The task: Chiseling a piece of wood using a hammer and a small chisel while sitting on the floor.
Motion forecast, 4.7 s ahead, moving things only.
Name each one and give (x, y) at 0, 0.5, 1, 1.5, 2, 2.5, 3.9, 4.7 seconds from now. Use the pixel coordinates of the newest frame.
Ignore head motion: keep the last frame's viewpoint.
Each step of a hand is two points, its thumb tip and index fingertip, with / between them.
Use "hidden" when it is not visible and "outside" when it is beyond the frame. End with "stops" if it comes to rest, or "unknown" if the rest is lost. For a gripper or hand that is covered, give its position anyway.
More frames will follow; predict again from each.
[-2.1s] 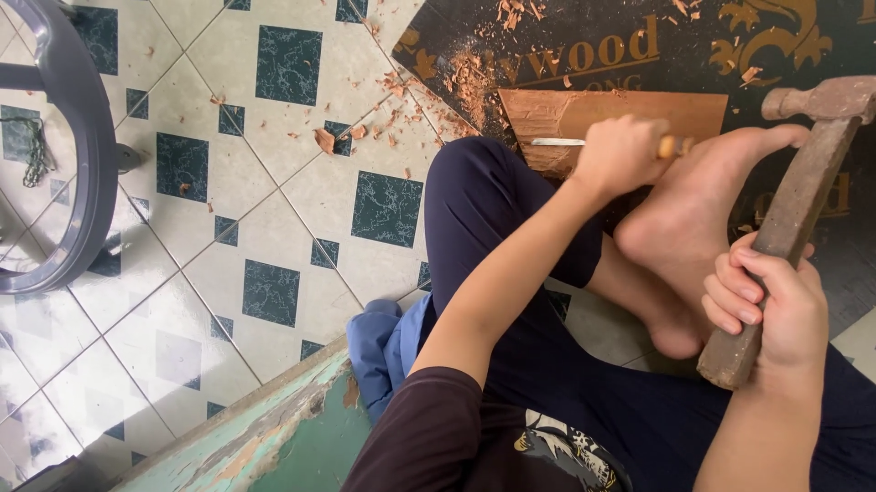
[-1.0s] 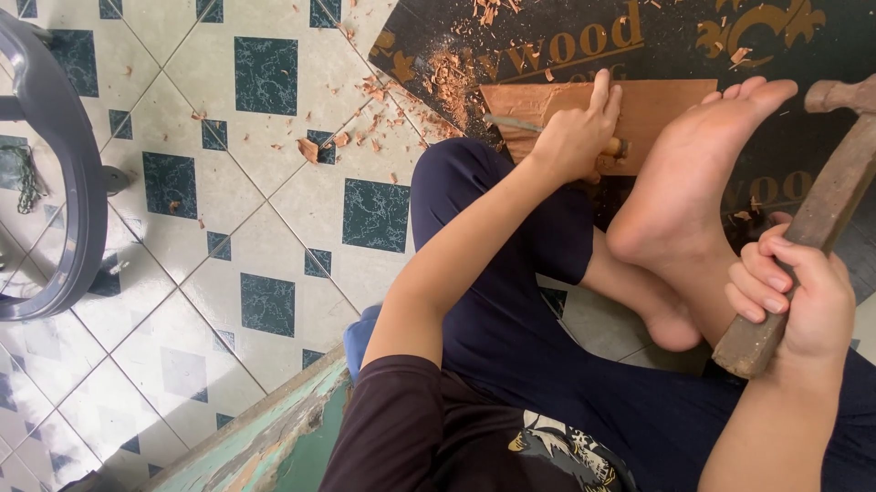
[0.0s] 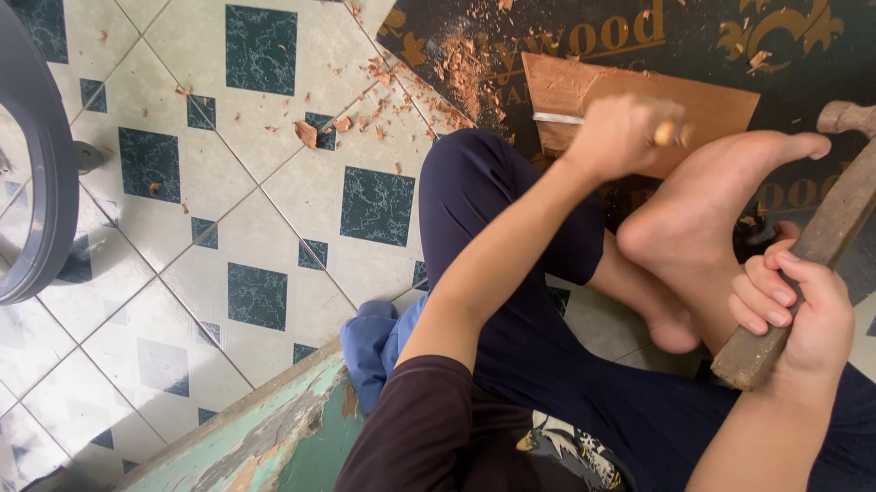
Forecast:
claw hammer with wooden handle: (819, 243) (828, 248) (833, 245) (833, 255) (839, 257) (833, 253) (741, 251) (763, 239)
small chisel with orange handle: (616, 127) (631, 125) (608, 118) (649, 145) (622, 123) (645, 130) (630, 124) (615, 125)
left hand: (651, 134)/(670, 131) (667, 126)/(660, 132) (647, 135)/(661, 117) (690, 157)/(682, 159) (646, 132)/(647, 131) (704, 138)/(678, 136) (660, 127)/(655, 129) (647, 130)/(642, 132)
right hand: (779, 259)/(777, 268) (784, 267)/(783, 279) (792, 265)/(787, 274) (788, 273)/(793, 288) (792, 275)/(787, 283) (787, 272)/(784, 278) (692, 281)/(713, 311) (697, 267)/(721, 297)

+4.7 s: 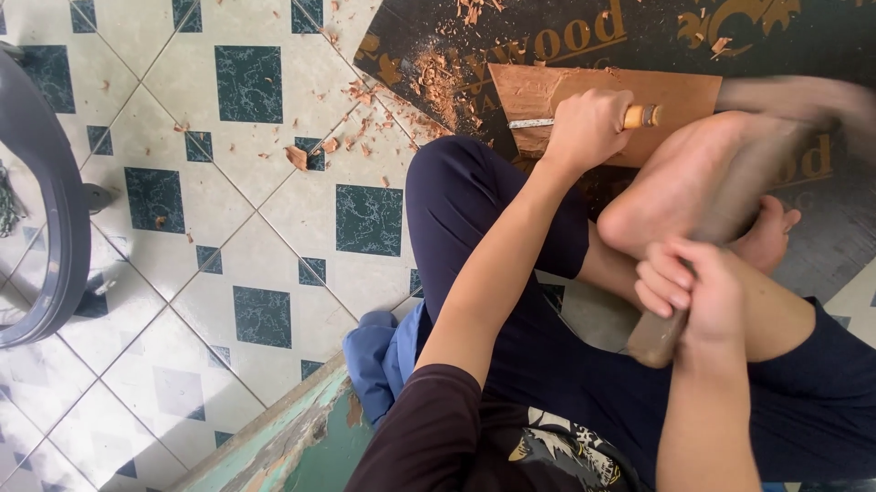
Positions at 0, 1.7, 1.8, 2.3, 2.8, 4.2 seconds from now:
claw hammer with wooden handle: (723, 212) (852, 248) (842, 259) (798, 246) (789, 249) (799, 248)
small chisel with orange handle: (586, 120) (465, 105) (453, 100) (448, 90) (477, 71) (552, 41)
left hand: (616, 122)/(612, 124) (501, 101)/(487, 95) (500, 85)/(480, 87) (489, 77)/(477, 66) (535, 43)/(496, 67) (612, 35)/(599, 43)
right hand: (665, 246)/(690, 272) (825, 245)/(822, 251) (819, 249)/(817, 256) (763, 248)/(764, 252) (771, 242)/(770, 243) (777, 240)/(773, 242)

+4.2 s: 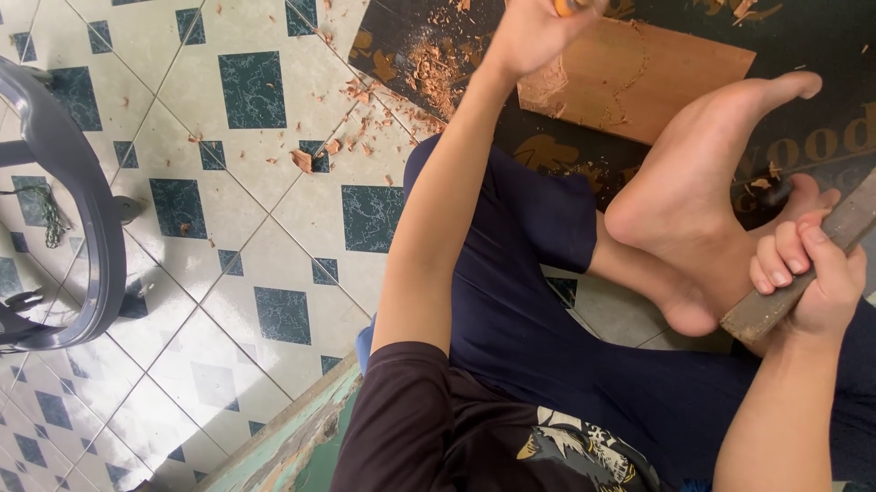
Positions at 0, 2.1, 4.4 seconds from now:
claw hammer with wooden handle: (835, 235) (835, 246) (852, 251)
small chisel with orange handle: (545, 21) (606, 76) (572, 91)
left hand: (610, 7)/(596, 18) (668, 82)/(623, 99) (634, 63)/(585, 90)
right hand: (809, 227)/(804, 229) (830, 224)/(825, 230) (841, 237)/(832, 241)

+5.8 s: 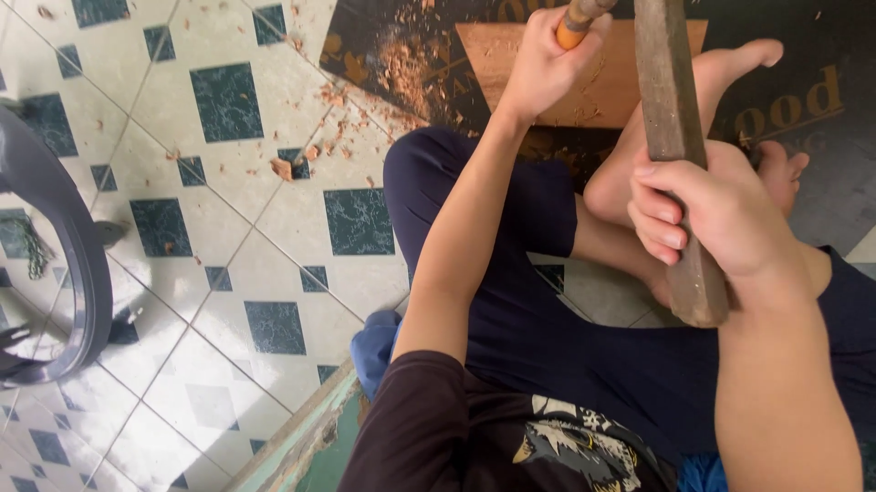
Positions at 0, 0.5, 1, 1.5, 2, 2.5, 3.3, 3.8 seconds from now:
claw hammer with wooden handle: (673, 130) (712, 116) (690, 103) (714, 101) (783, 100) (758, 109) (695, 70) (740, 65)
small chisel with orange handle: (558, 49) (562, 42) (565, 37) (586, 30) (555, 36) (549, 58) (568, 14) (562, 22)
left hand: (607, 25)/(565, 55) (611, 19)/(571, 51) (610, 16)/(571, 47) (633, 25)/(589, 34) (612, 7)/(562, 36) (592, 12)/(552, 64) (602, 2)/(570, 29) (597, 2)/(566, 28)
right hand: (640, 169)/(691, 223) (663, 142)/(702, 180) (666, 148)/(701, 182) (669, 151)/(720, 205) (720, 141)/(743, 175) (701, 148)/(716, 174) (656, 82)/(712, 128) (679, 61)/(713, 92)

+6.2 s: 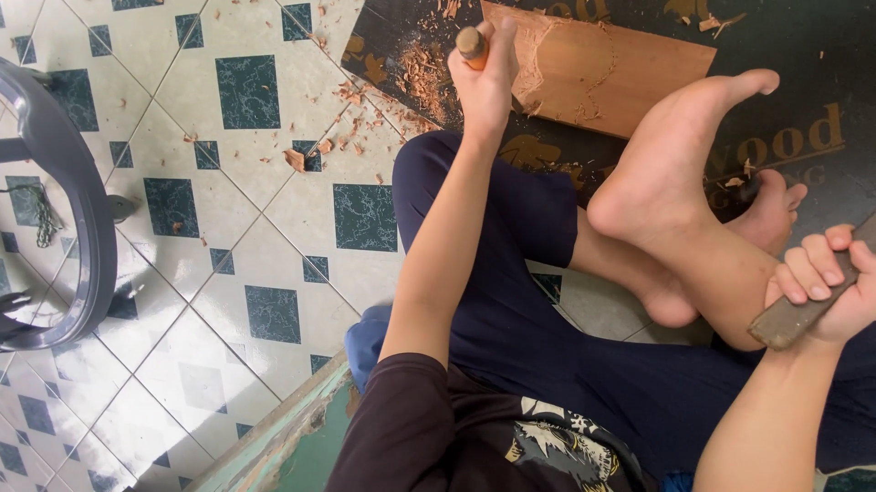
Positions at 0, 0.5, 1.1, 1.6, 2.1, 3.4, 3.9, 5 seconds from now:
claw hammer with wooden handle: (842, 271) (832, 280) (821, 290) (822, 289) (830, 272) (846, 191) (823, 202) (826, 201)
small chisel with orange handle: (485, 66) (497, 63) (505, 61) (521, 62) (572, 80) (484, 73) (479, 74) (499, 80)
left hand: (510, 22)/(491, 70) (526, 27)/(510, 73) (524, 30)/(497, 69) (544, 36)/(514, 65) (611, 68)/(581, 81) (486, 25)/(485, 78) (479, 25)/(490, 70) (509, 28)/(517, 29)

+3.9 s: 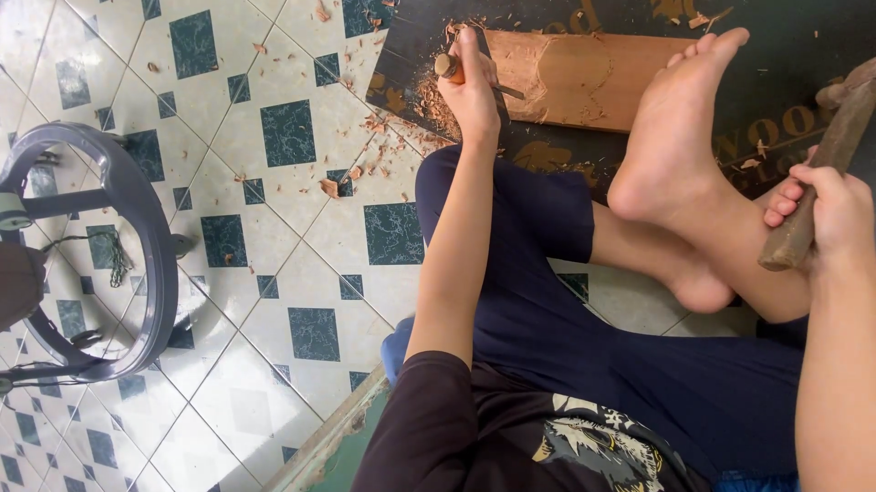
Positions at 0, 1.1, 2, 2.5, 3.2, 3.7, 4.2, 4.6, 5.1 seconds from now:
claw hammer with wooden handle: (828, 161) (834, 161) (816, 148) (817, 155) (821, 152) (810, 195) (641, 144) (670, 132) (653, 134)
small chisel with orange handle: (474, 79) (491, 82) (487, 82) (496, 79) (496, 81) (553, 80) (564, 79) (561, 74) (577, 82)
left hand: (468, 38)/(483, 76) (494, 36)/(502, 38) (475, 42)/(494, 73) (497, 33)/(509, 73) (504, 38)/(506, 77) (581, 68)/(592, 53) (603, 53)/(593, 75) (594, 53)/(581, 73) (621, 65)/(611, 77)
right hand: (793, 169)/(808, 172) (802, 165)/(814, 180) (794, 156)/(786, 172) (786, 158)/(791, 176) (789, 158)/(792, 174) (768, 203)/(781, 195) (646, 155)/(615, 201) (682, 148)/(638, 194) (661, 134)/(627, 185)

